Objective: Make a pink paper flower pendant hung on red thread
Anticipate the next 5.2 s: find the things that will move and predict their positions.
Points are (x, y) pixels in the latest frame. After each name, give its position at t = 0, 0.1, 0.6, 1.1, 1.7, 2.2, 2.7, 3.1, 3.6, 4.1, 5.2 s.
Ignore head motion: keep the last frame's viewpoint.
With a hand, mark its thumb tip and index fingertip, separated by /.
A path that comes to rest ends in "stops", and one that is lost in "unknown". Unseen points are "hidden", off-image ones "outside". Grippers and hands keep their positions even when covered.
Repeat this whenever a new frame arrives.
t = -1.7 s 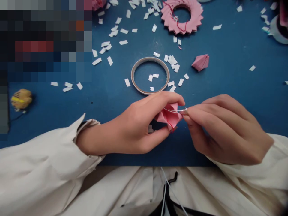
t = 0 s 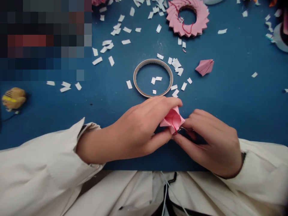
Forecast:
open pink paper flower with red thread: (173, 121) (173, 121) (172, 121) (175, 125) (176, 127) (176, 127) (175, 128) (174, 128) (175, 130) (174, 131) (173, 131)
white cord loop with metal fitting: (181, 128) (180, 129) (192, 145) (195, 145) (192, 151) (186, 149) (203, 133) (182, 128) (186, 128) (182, 133) (180, 135)
left hand: (172, 127)/(182, 107) (172, 127)/(183, 107) (168, 126)/(180, 107) (172, 131)/(182, 112) (172, 131)/(183, 114) (173, 134)/(185, 117) (171, 132)/(184, 117) (171, 132)/(184, 115) (170, 133)/(183, 117) (167, 129)/(181, 122) (169, 132)/(180, 123)
right hand: (174, 130)/(180, 134) (174, 130)/(179, 134) (185, 129)/(183, 133) (185, 130)/(185, 137) (182, 136)/(188, 150) (181, 136)/(186, 144) (212, 128)/(198, 127) (191, 133)/(194, 136) (189, 132)/(195, 138) (183, 137)/(191, 151) (182, 136)/(188, 152)

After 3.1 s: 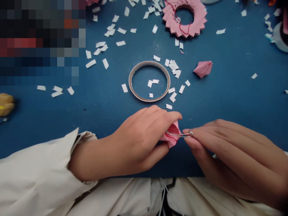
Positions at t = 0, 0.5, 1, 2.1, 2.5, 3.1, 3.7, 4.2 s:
open pink paper flower with red thread: (171, 134) (173, 135) (172, 137) (171, 137) (171, 132) (168, 126) (168, 125) (170, 121)
white cord loop with metal fitting: (180, 135) (184, 135) (180, 139) (178, 141) (175, 134) (176, 132) (176, 130) (176, 128)
left hand: (169, 138)/(182, 120) (167, 139)/(181, 122) (164, 135)/(179, 127) (167, 138)/(178, 129) (167, 139)/(177, 126) (161, 127)/(148, 137) (162, 125)/(147, 135) (161, 120)/(149, 130)
right hand: (189, 140)/(192, 144) (187, 139)/(193, 146) (181, 144)/(190, 158) (180, 143)/(187, 159) (176, 140)/(182, 152) (175, 139)/(181, 144) (175, 137)/(184, 145) (175, 137)/(182, 141)

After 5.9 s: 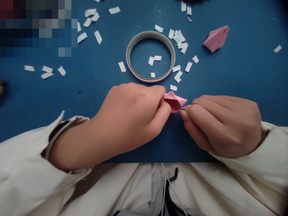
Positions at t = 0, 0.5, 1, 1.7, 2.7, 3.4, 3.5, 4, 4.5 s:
open pink paper flower with red thread: (174, 102) (174, 104) (175, 101) (174, 101) (170, 92) (180, 86) stops
white cord loop with metal fitting: (183, 109) (182, 112) (180, 110) (183, 107) (190, 102) hidden hidden hidden hidden
left hand: (162, 102)/(151, 111) (163, 105)/(150, 113) (164, 104)/(148, 114) (163, 102)/(147, 115) (166, 101)/(153, 98) (185, 103)/(180, 132) (189, 105)/(177, 136) (196, 130)/(190, 154) (186, 120)/(165, 157)
right hand: (184, 113)/(193, 124) (183, 118)/(192, 128) (181, 118)/(193, 128) (182, 115)/(192, 124) (204, 106)/(202, 124) (207, 111)/(206, 134) (207, 115)/(207, 137) (205, 133)/(196, 144) (206, 130)/(203, 146)

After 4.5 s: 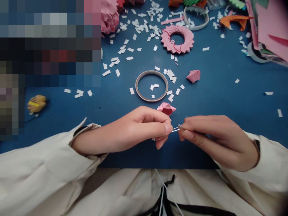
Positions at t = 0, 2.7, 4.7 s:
open pink paper flower with red thread: (166, 109) (162, 114) (161, 114)
white cord loop with metal fitting: (176, 128) (206, 74) (206, 74)
left hand: (173, 127)/(160, 149) (157, 111)/(153, 114) (158, 111)/(154, 113)

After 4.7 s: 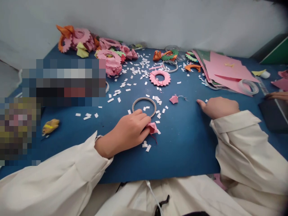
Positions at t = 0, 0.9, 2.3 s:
right hand: (196, 100)/(204, 109) (214, 122)/(205, 102) (212, 120)/(204, 102)

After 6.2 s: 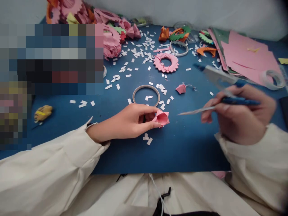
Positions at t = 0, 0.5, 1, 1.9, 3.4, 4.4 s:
blue and silver drawing compass: (227, 93) (186, 120) (192, 124) (230, 110) (201, 108) (201, 108)
left hand: (162, 124)/(162, 119) (160, 127)/(165, 119) (163, 128)/(167, 119) (162, 127)/(166, 118) (158, 116)/(168, 112) (164, 134)/(171, 115)
right hand: (216, 103)/(225, 103) (181, 126)/(179, 124) (185, 129)/(183, 129) (204, 118)/(204, 114) (162, 119)/(158, 111) (171, 119)/(168, 122)

